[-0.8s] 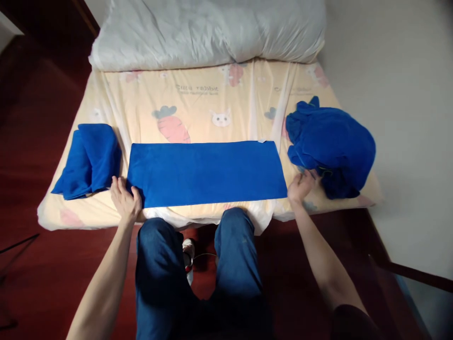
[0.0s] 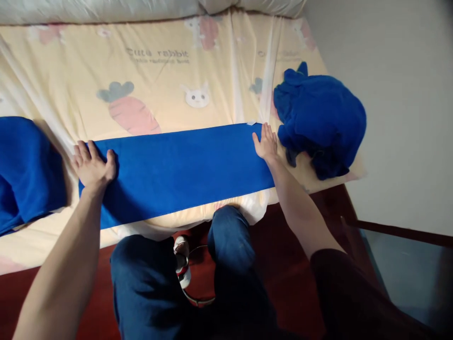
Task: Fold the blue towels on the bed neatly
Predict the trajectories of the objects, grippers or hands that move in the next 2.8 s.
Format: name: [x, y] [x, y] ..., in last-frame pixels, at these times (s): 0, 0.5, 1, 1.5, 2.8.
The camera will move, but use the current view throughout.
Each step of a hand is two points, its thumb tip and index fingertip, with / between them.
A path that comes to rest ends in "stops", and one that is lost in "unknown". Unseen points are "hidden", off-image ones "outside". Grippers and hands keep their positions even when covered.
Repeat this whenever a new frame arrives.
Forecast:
left hand: [113, 151]/[90, 142] [110, 213]/[97, 195] [121, 242]/[103, 225] [155, 306]/[137, 288] [158, 307]/[142, 286]
right hand: [256, 132]/[264, 124] [263, 172]/[268, 157] [261, 188]/[268, 177] [248, 298]/[247, 269] [201, 209]/[192, 207]

